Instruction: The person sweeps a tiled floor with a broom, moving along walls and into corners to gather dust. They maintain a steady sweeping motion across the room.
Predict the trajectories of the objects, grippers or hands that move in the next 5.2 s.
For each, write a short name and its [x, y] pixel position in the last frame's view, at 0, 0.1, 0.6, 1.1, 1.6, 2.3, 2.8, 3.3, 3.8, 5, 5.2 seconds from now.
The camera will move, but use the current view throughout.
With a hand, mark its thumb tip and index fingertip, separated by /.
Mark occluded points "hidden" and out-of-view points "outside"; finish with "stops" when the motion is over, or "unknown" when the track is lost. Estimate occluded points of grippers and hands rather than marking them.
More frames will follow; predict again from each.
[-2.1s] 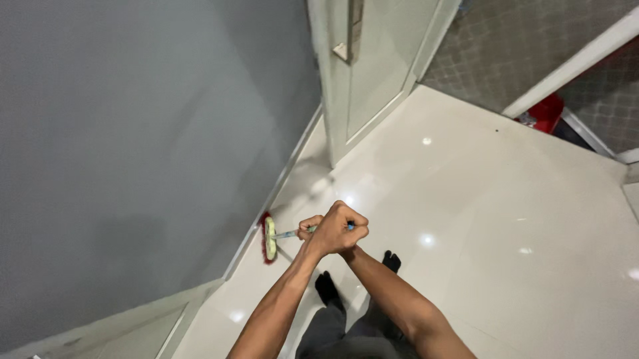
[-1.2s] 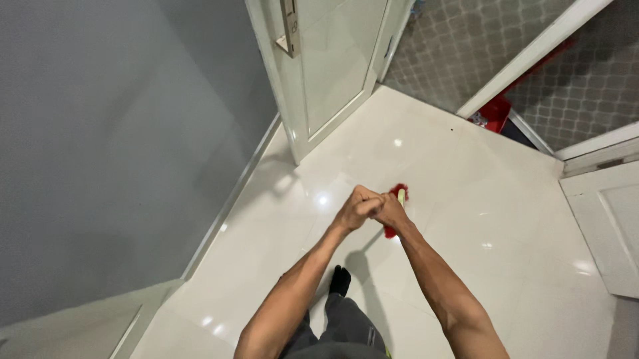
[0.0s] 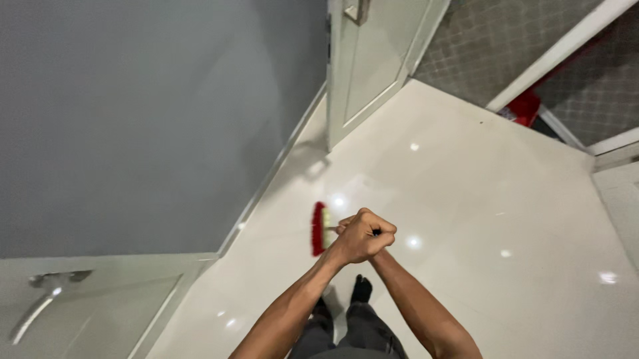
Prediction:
broom with red bristles: [323, 228] [360, 214] [457, 213] [258, 283] [204, 315] [397, 288] [268, 316] outside [280, 319] outside outside
left hand: [383, 238]/[367, 242] [401, 234]/[384, 238] [396, 217]/[390, 234] [329, 289]/[311, 292] [310, 287]/[298, 293] [403, 274]/[390, 278] [321, 348]/[301, 354] outside [312, 346]/[295, 354] outside outside
right hand: [343, 228]/[358, 230] [366, 225]/[377, 228] [398, 218]/[401, 220] [288, 272]/[298, 276] [259, 286]/[273, 294] [375, 244]/[378, 255] [292, 309]/[308, 308] outside [304, 295]/[315, 299] outside outside

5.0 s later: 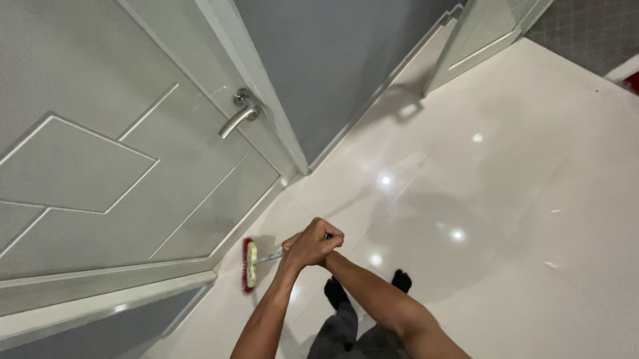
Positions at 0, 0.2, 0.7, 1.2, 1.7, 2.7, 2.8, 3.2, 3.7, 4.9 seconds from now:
broom with red bristles: [252, 263] [270, 255] [426, 232] [425, 266] [241, 303] [467, 278] [469, 286] [311, 321] [203, 351] outside
left hand: [336, 243]/[322, 245] [344, 245]/[347, 245] [465, 234]/[449, 239] [444, 250]/[425, 253] [308, 304]/[297, 307] [432, 292]/[425, 304] [421, 299]/[414, 310] outside outside outside
right hand: [290, 242]/[302, 250] [300, 240]/[314, 248] [406, 227]/[402, 236] [396, 234]/[404, 240] [280, 276]/[293, 280] [421, 280]/[433, 284] [409, 288]/[417, 284] [326, 321]/[329, 324] [245, 335]/[255, 342] outside

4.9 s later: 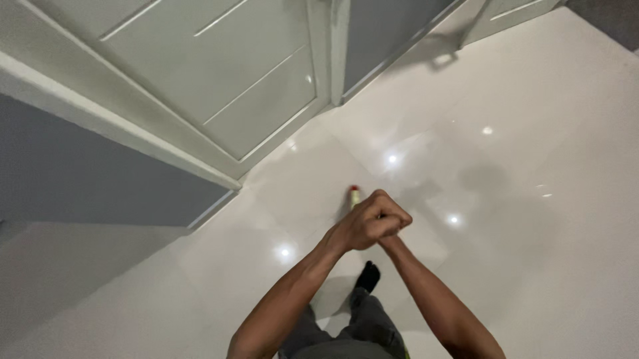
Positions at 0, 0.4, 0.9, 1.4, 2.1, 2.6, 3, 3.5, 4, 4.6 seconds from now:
broom with red bristles: [355, 198] [211, 233] [282, 217] [378, 244] [180, 265] [221, 274] [351, 295] [346, 310] [167, 339] [295, 344]
left hand: [391, 226]/[373, 224] [275, 251]/[266, 251] [321, 251]/[311, 251] [390, 205]/[375, 212] [222, 251]/[210, 253] [267, 262]/[257, 268] [351, 266]/[338, 274] [332, 285]/[317, 292] [196, 329]/[186, 336] [305, 348]/[294, 351]
right hand: [353, 214]/[361, 222] [251, 234]/[264, 242] [316, 225]/[329, 232] [372, 212]/[372, 205] [205, 243]/[214, 239] [248, 240]/[255, 239] [344, 240]/[351, 243] [325, 253]/[331, 250] [199, 289]/[212, 288] [304, 291]/[310, 294]

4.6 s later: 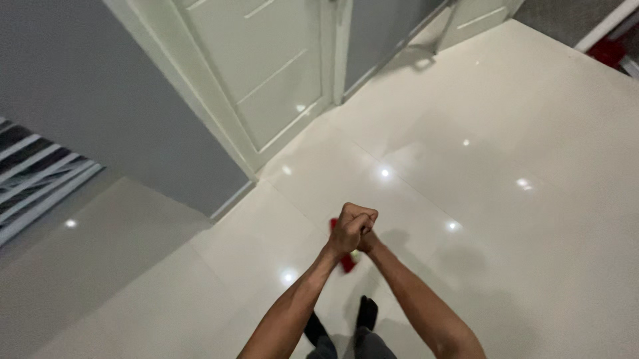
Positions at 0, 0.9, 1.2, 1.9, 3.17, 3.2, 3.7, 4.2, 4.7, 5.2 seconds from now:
broom with red bristles: [345, 253] [328, 306] [238, 343] [403, 309] outside outside [426, 329] outside outside outside
left hand: [366, 219]/[355, 228] [361, 270]/[345, 272] [312, 308]/[299, 314] [429, 288]/[415, 294] outside outside outside outside outside outside
right hand: [340, 227]/[347, 229] [309, 270]/[316, 268] [264, 307]/[279, 308] [387, 271]/[396, 275] [289, 354]/[296, 351] [293, 354]/[299, 350] [399, 322]/[408, 330] [329, 354]/outside outside outside

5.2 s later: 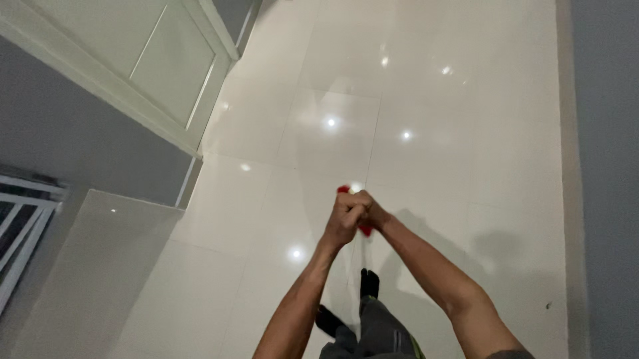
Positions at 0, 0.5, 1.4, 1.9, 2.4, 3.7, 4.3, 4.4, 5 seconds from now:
broom with red bristles: [357, 209] [378, 169] [289, 348] [381, 275] [401, 285] outside [341, 213] [351, 211] outside
left hand: [361, 208]/[361, 217] [370, 183]/[368, 196] [327, 290]/[316, 301] [404, 246]/[391, 250] [404, 263]/[385, 269] outside [385, 294]/[361, 274] [404, 273]/[373, 257] [475, 308]/[445, 299]
right hand: [345, 213]/[356, 214] [353, 193]/[362, 193] [293, 287]/[299, 284] [360, 235]/[368, 239] [368, 249]/[379, 249] [367, 331]/[364, 346] [353, 219]/[352, 214] [362, 212]/[363, 209] [434, 315]/[437, 331]

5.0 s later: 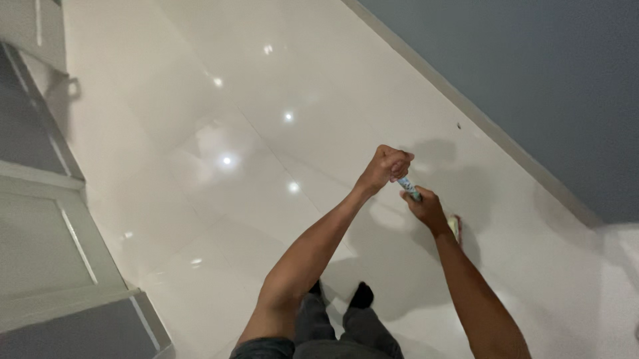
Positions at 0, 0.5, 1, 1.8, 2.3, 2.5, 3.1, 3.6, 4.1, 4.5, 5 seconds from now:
broom with red bristles: [452, 228] [389, 228] [292, 168] [478, 239] [370, 170] [340, 138] [498, 143] [481, 125] [390, 72] [490, 65] [500, 76]
left hand: [408, 157]/[389, 172] [405, 170]/[385, 178] [354, 171]/[340, 172] [443, 169]/[433, 176] [405, 136]/[395, 137] [401, 129]/[400, 131] [457, 82]/[450, 91] [455, 92]/[445, 91] [470, 59]/[462, 57] outside [462, 19]/[456, 28]
right hand: [403, 195]/[414, 202] [369, 190]/[371, 195] [313, 172]/[315, 172] [424, 203]/[433, 216] [362, 151]/[362, 146] [350, 137]/[351, 139] [443, 135]/[447, 144] [427, 129]/[428, 134] [392, 84]/[392, 76] [438, 79]/[439, 87] [439, 90]/[440, 92]

